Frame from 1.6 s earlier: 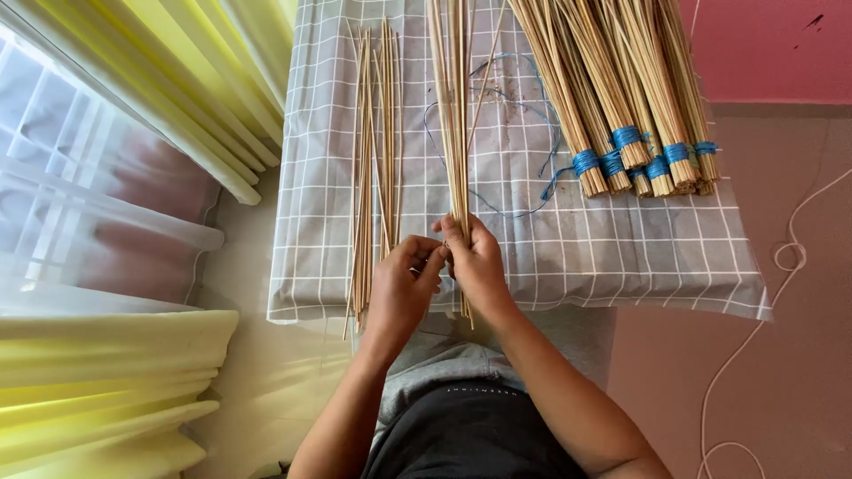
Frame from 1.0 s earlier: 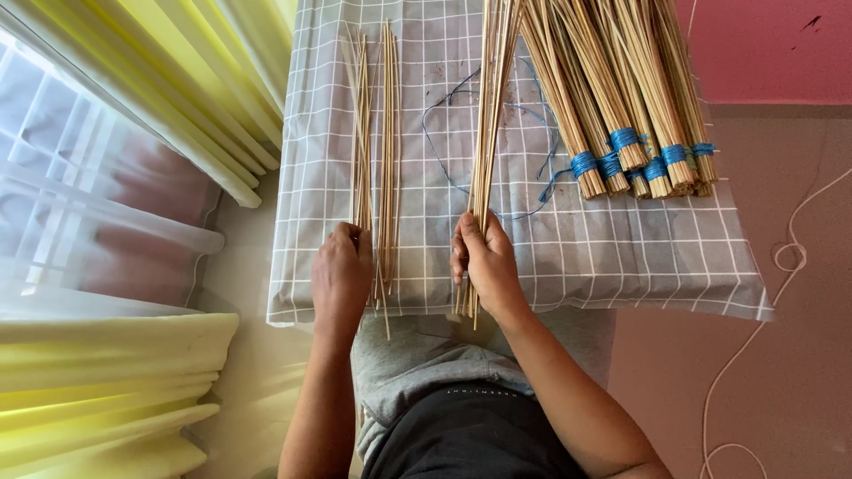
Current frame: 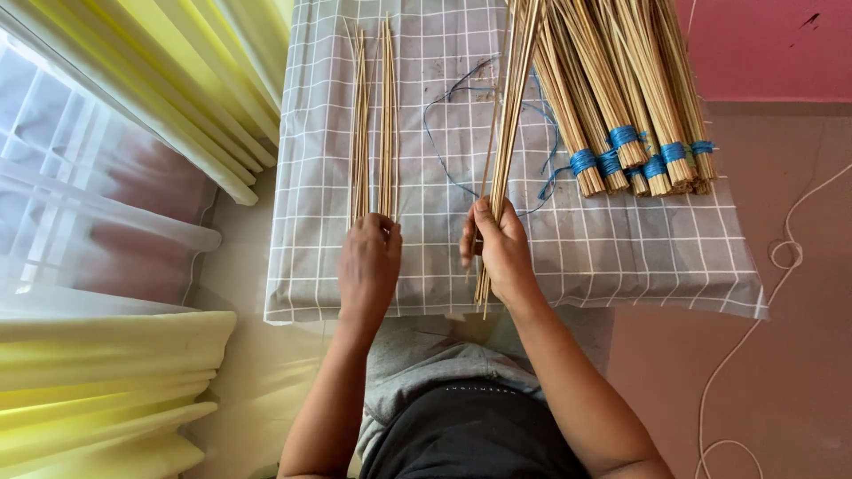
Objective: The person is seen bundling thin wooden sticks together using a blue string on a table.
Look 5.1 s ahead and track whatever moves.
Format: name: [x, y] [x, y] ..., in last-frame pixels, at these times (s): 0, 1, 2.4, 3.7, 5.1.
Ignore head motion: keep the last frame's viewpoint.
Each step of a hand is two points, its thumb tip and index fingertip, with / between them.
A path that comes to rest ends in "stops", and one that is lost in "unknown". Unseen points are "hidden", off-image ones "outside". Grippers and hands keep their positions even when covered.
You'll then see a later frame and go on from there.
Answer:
bundle of thin wooden sticks: [506, 140] [499, 142] [483, 144] [491, 138] [483, 128]
left hand: [397, 230]/[390, 232] [391, 226]/[384, 234] [358, 215]/[361, 214] [422, 238]/[429, 243] [439, 203]/[435, 216]
right hand: [479, 199]/[471, 212] [479, 198]/[465, 217] [461, 202]/[451, 221] [437, 207]/[438, 209] [456, 171]/[447, 196]

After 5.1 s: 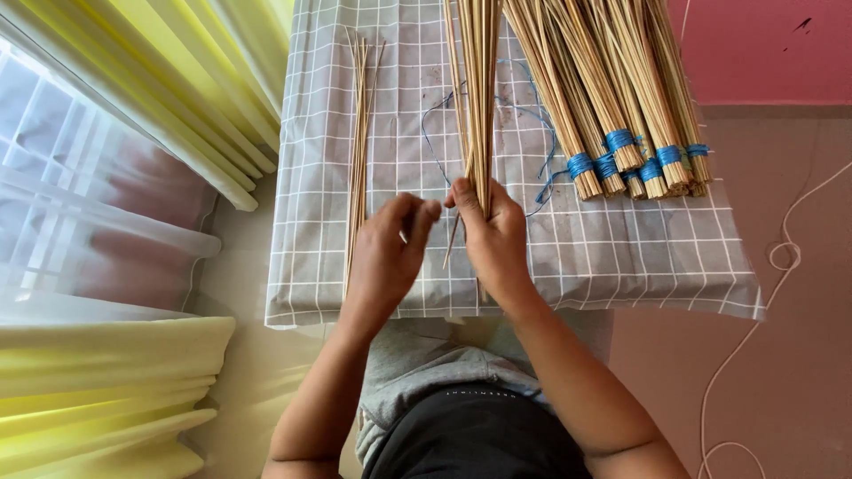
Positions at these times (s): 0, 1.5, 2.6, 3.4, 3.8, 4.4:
bundle of thin wooden sticks: [479, 133] [496, 144] [495, 136] [504, 142] [501, 143] [510, 146]
left hand: [438, 207]/[433, 220] [353, 223]/[341, 228] [422, 229]/[421, 230] [439, 238]/[432, 237] [362, 217]/[354, 226] [344, 215]/[339, 221]
right hand: [453, 176]/[445, 200] [458, 226]/[459, 248] [430, 216]/[433, 212] [427, 216]/[429, 217] [458, 210]/[447, 229] [464, 206]/[455, 228]

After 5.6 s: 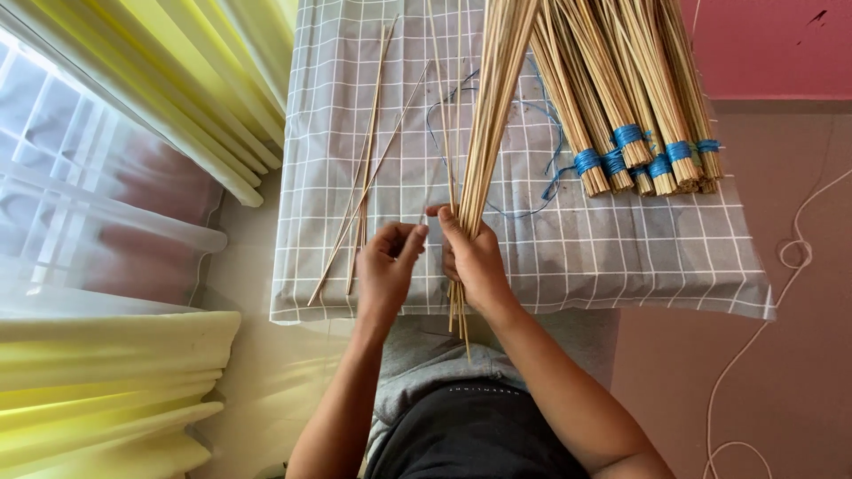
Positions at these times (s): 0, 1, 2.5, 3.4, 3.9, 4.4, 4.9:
bundle of thin wooden sticks: [482, 146] [467, 146] [504, 141] [504, 141] [504, 130] [489, 95] [413, 46]
left hand: [425, 230]/[424, 238] [444, 251]/[437, 250] [341, 217]/[337, 219] [359, 220]/[352, 229] [380, 205]/[378, 206] [439, 156]/[427, 101] [473, 50]/[433, 115]
right hand: [443, 205]/[431, 217] [435, 212]/[436, 226] [465, 199]/[454, 218] [463, 201]/[453, 219] [464, 190]/[445, 196] [436, 161]/[430, 181] [392, 174]/[414, 189]

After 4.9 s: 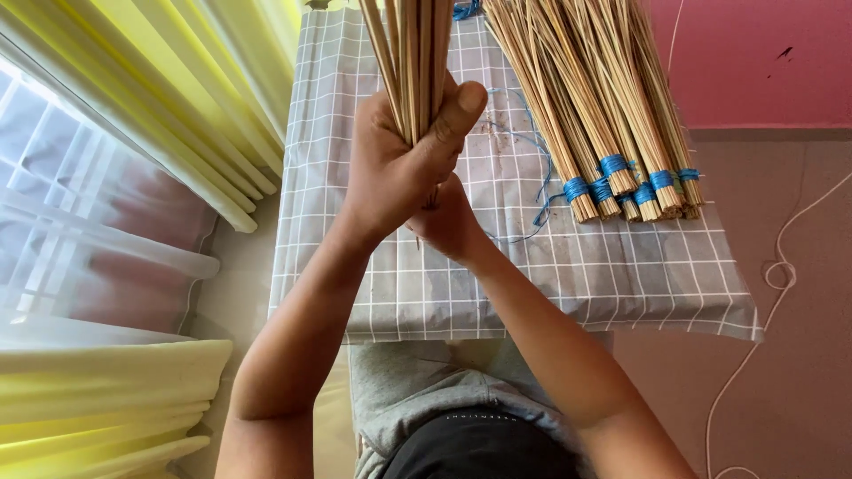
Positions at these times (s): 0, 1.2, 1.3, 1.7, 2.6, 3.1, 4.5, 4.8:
bundle of thin wooden sticks: [417, 87] [421, 92] [414, 94] [398, 106] [427, 102] [430, 112] [307, 117] [335, 107]
left hand: [477, 94]/[438, 151] [472, 97]/[446, 168] [471, 105]/[440, 175] [451, 137]/[424, 187] [479, 128]/[447, 189] [477, 151]/[444, 204] [366, 100]/[355, 169] [324, 121]/[394, 85]
right hand: [394, 201]/[415, 216] [407, 216]/[412, 224] [402, 220]/[400, 227] [399, 236]/[400, 226] [392, 230]/[418, 242] [391, 227]/[410, 235] [446, 246]/[476, 268] [462, 239]/[495, 254]

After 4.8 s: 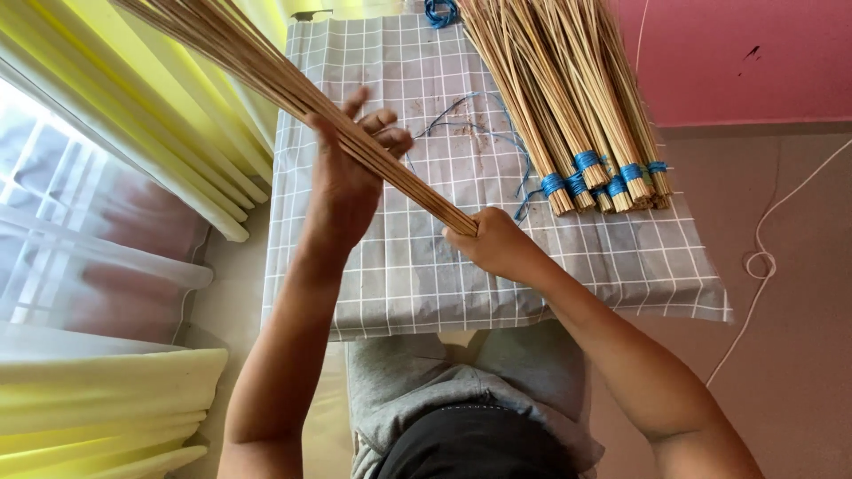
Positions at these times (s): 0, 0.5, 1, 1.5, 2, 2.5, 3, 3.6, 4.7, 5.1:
bundle of thin wooden sticks: [319, 113] [301, 226] [310, 267] [307, 247] [300, 265] [265, 291] [258, 297] [274, 299] [327, 289] [325, 289]
piece of blue string: [510, 140] [510, 140] [510, 140] [510, 140] [510, 140] [482, 127] [459, 117] hidden [473, 283] [477, 289]
left hand: [307, 124]/[372, 90] [448, 266]/[444, 239] [454, 278]/[439, 278] [431, 243]/[413, 255] [424, 260]/[415, 274] [379, 270]/[372, 285] [371, 275]/[362, 291] [389, 264]/[378, 281] [465, 268]/[461, 230] [468, 266]/[462, 240]
right hand: [445, 234]/[476, 247] [462, 254]/[477, 256] [474, 263]/[483, 269] [496, 226]/[488, 201] [498, 173]/[451, 198] [467, 125]/[468, 124] [453, 117]/[440, 111] unknown

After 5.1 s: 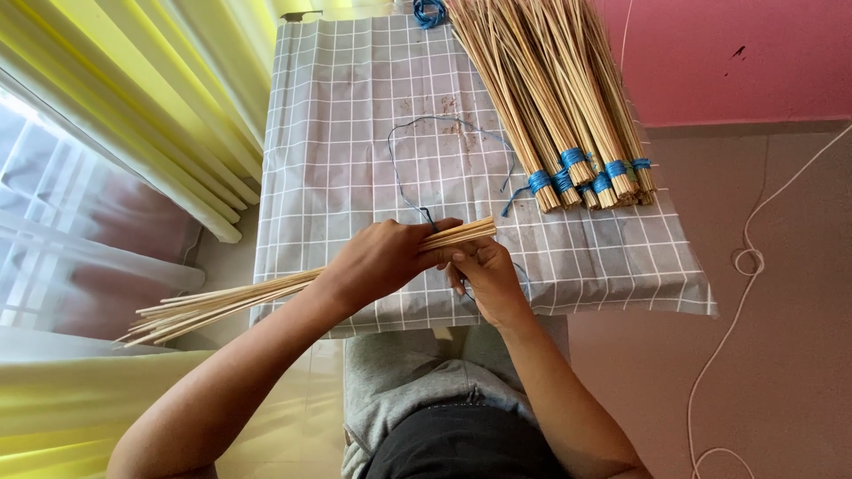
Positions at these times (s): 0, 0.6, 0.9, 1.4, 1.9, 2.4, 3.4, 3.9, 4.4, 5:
bundle of thin wooden sticks: [309, 279] [272, 268] [287, 273] [266, 266] [279, 281] [263, 264] [266, 274] [268, 294] [285, 295] [261, 291]
piece of blue string: [462, 279] [454, 261] [457, 252] [443, 245] [455, 251] [442, 242] [439, 249] [451, 264] [460, 274] [446, 264]
left hand: [452, 255]/[447, 230] [437, 256]/[435, 228] [455, 280]/[450, 252] [436, 243]/[412, 231] [457, 279]/[430, 268] [432, 251]/[408, 239] [434, 267]/[412, 256] [454, 285]/[426, 276] [462, 295]/[433, 280] [444, 284]/[421, 271]
right hand: [449, 252]/[448, 248] [471, 266]/[462, 262] [456, 224]/[455, 223] [455, 261]/[448, 257] [456, 233]/[449, 231] [465, 270]/[455, 266] [468, 262]/[457, 256] [457, 244]/[446, 236] [453, 248]/[446, 241] [458, 251]/[448, 252]

